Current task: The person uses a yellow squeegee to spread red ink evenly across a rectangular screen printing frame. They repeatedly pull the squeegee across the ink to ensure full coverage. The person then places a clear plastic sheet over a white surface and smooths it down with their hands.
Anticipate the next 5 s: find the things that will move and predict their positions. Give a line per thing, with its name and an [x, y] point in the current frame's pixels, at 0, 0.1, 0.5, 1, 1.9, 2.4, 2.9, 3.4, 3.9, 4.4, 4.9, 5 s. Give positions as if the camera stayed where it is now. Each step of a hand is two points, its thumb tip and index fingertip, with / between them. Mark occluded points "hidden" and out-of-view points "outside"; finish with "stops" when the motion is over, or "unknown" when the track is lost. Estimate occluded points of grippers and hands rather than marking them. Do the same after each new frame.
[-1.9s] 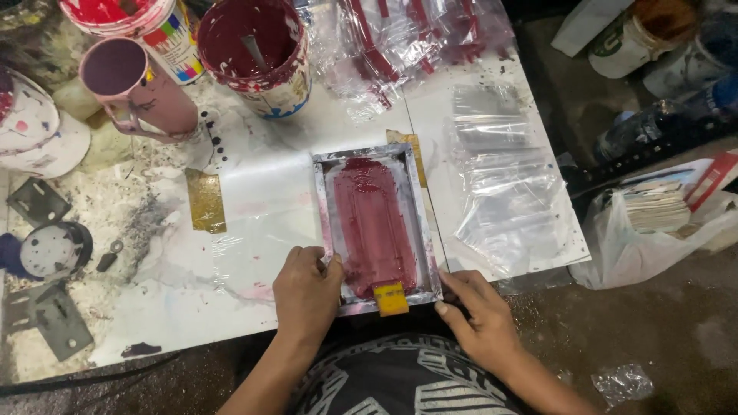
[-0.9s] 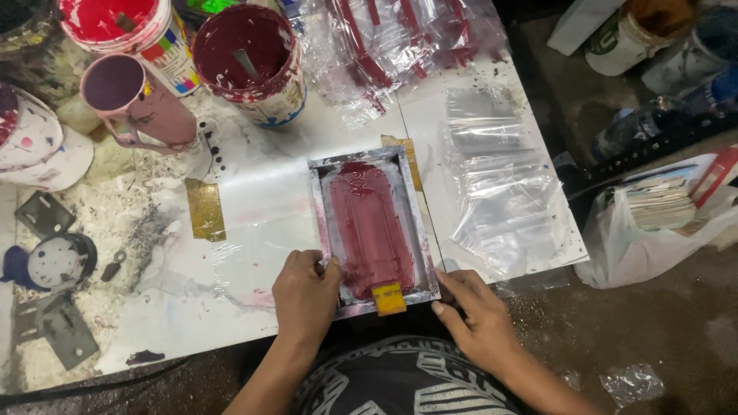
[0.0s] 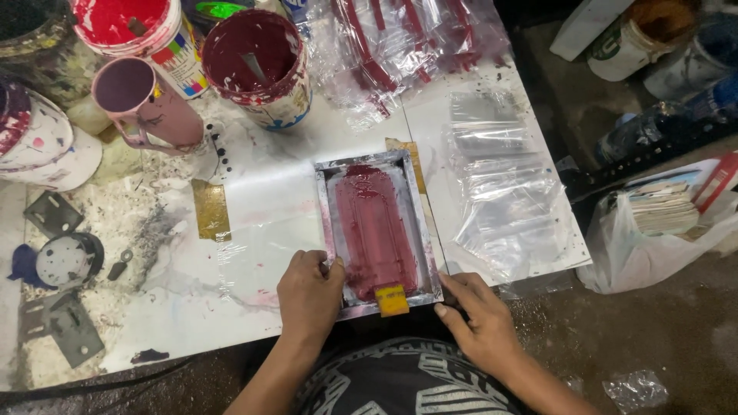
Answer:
left hand: [337, 262]/[329, 261] [336, 261]/[329, 259] [337, 260]/[328, 257] [337, 260]/[328, 257] [335, 260]/[327, 258] [335, 260]/[327, 259] [317, 262]/[311, 252] [314, 309]/[312, 291] [337, 313]/[336, 299] stops

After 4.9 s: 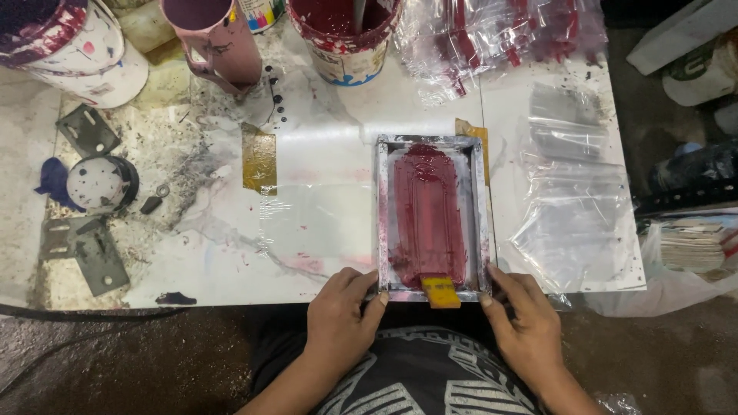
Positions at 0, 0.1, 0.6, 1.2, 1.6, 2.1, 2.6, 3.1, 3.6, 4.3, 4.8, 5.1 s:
yellow squeegee: [441, 292] [441, 292] [441, 292] [441, 292] [441, 292] [430, 266] [438, 252] [441, 278] [426, 154] [437, 182] [425, 161] [426, 165]
left hand: [383, 293]/[377, 275] [383, 294]/[378, 277] [386, 290]/[378, 279] [399, 303]/[385, 232] [399, 302]/[389, 230] [399, 300]/[388, 233] [394, 300]/[388, 236] stops
right hand: [485, 300]/[492, 266] [485, 301]/[493, 266] [484, 301]/[491, 270] [477, 290]/[482, 270] [474, 286]/[484, 280] [437, 287]/[429, 276] [444, 255]/[446, 248] [441, 275]/[451, 278] [431, 156]/[430, 154] [441, 186]/[445, 180] [431, 166]/[430, 164] [434, 170]/[433, 167]

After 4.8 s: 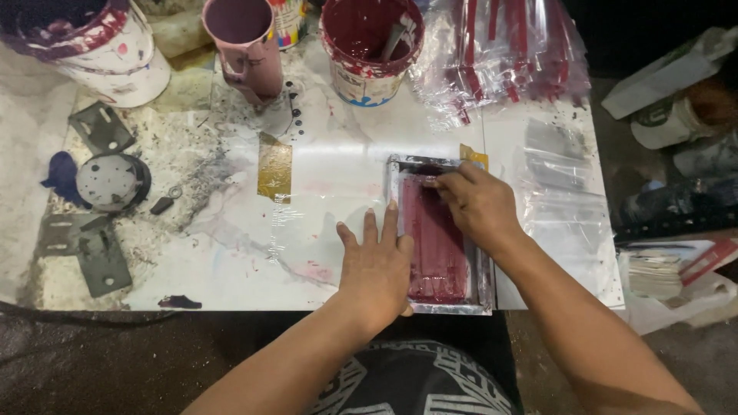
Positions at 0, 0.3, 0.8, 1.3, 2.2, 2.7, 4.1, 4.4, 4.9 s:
yellow squeegee: [435, 182] [438, 186] [430, 268] [453, 175] [431, 212] [462, 254] [437, 291] [443, 240] [443, 188]
right hand: [441, 186]/[439, 185] [445, 191]/[444, 187] [439, 278]/[438, 276] [455, 178]/[459, 176] [436, 219]/[437, 216] [461, 259]/[460, 258] [448, 293]/[446, 292] [442, 249]/[442, 239] [446, 191]/[441, 188]

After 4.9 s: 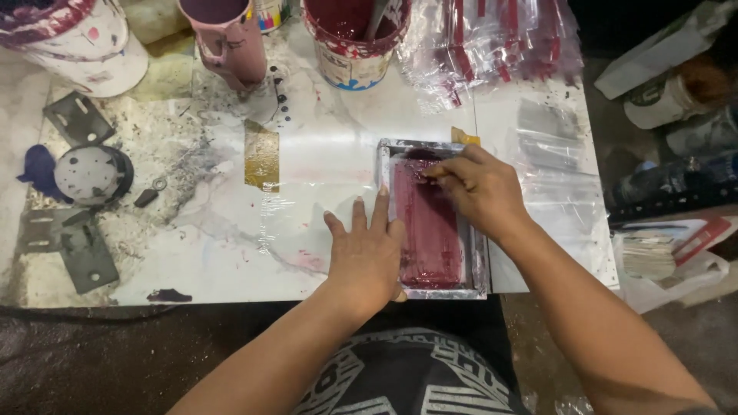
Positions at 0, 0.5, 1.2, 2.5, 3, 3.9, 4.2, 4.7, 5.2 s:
rectangular screen printing frame with red ink: [431, 219] [432, 219] [433, 219] [438, 221] [431, 221] [355, 217] [363, 221] [375, 217] [375, 221]
yellow squeegee: [436, 172] [429, 175] [442, 280] [386, 284] stops
left hand: [398, 299]/[391, 239] [399, 299]/[393, 237] [403, 297]/[396, 224] [405, 232]/[377, 229] [391, 231]/[375, 228] [309, 232]/[293, 228] [315, 235]/[302, 232] [327, 228]/[321, 231] [326, 232]/[319, 233]
right hand: [439, 174]/[434, 171] [435, 178]/[431, 172] [440, 288]/[440, 285] [491, 213]/[493, 217] [493, 213]/[492, 218] [481, 240]/[475, 228] [484, 242]/[476, 233] [439, 294]/[432, 276] [441, 298]/[434, 277]

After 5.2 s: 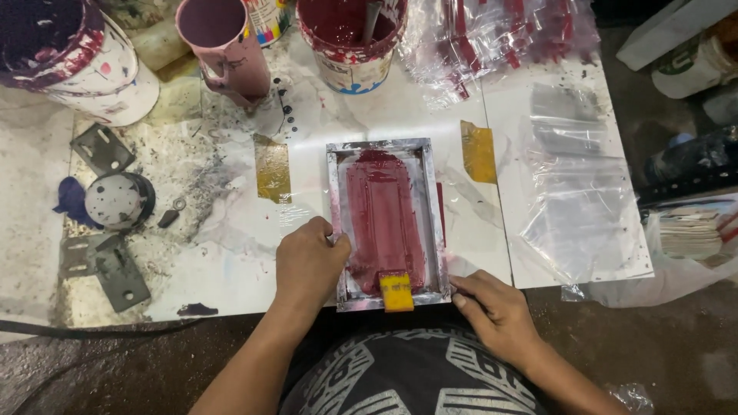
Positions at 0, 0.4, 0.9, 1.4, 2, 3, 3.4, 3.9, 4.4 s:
rectangular screen printing frame with red ink: [386, 224] [384, 225] [382, 225] [377, 220] [338, 227] [348, 225] [387, 224] [402, 212] [412, 215]
left hand: [338, 239]/[332, 240] [338, 240]/[330, 243] [337, 241]/[328, 241] [329, 238]/[322, 239] [296, 251]/[284, 249] [306, 248]/[293, 246] [341, 242]/[334, 240] [320, 225]/[321, 245] [320, 245]/[301, 208]
right hand: [457, 298]/[449, 277] [455, 300]/[449, 279] [456, 301]/[448, 279] [460, 292]/[453, 268] [430, 189]/[416, 193] [430, 212]/[423, 204] [440, 284]/[469, 292] [464, 266]/[487, 282] [468, 268]/[489, 290]

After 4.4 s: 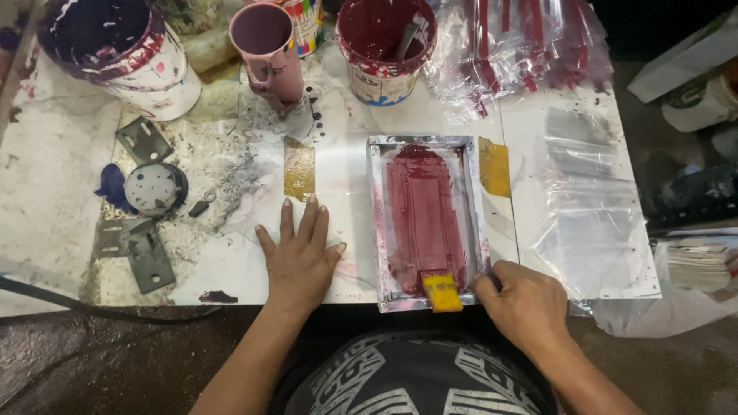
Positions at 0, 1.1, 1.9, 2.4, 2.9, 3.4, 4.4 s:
rectangular screen printing frame with red ink: [428, 221] [404, 225] [377, 220] [389, 225] [409, 226] stops
left hand: [338, 244]/[323, 208] [361, 248]/[349, 237] [335, 244]/[321, 236] [345, 241]/[332, 233] [366, 242]/[352, 231] stops
right hand: [480, 275]/[499, 297] [461, 278]/[481, 298] [478, 267]/[495, 237] [479, 273]/[497, 239] [468, 308]/[468, 280] [464, 310]/[466, 279] [461, 313]/[462, 281]

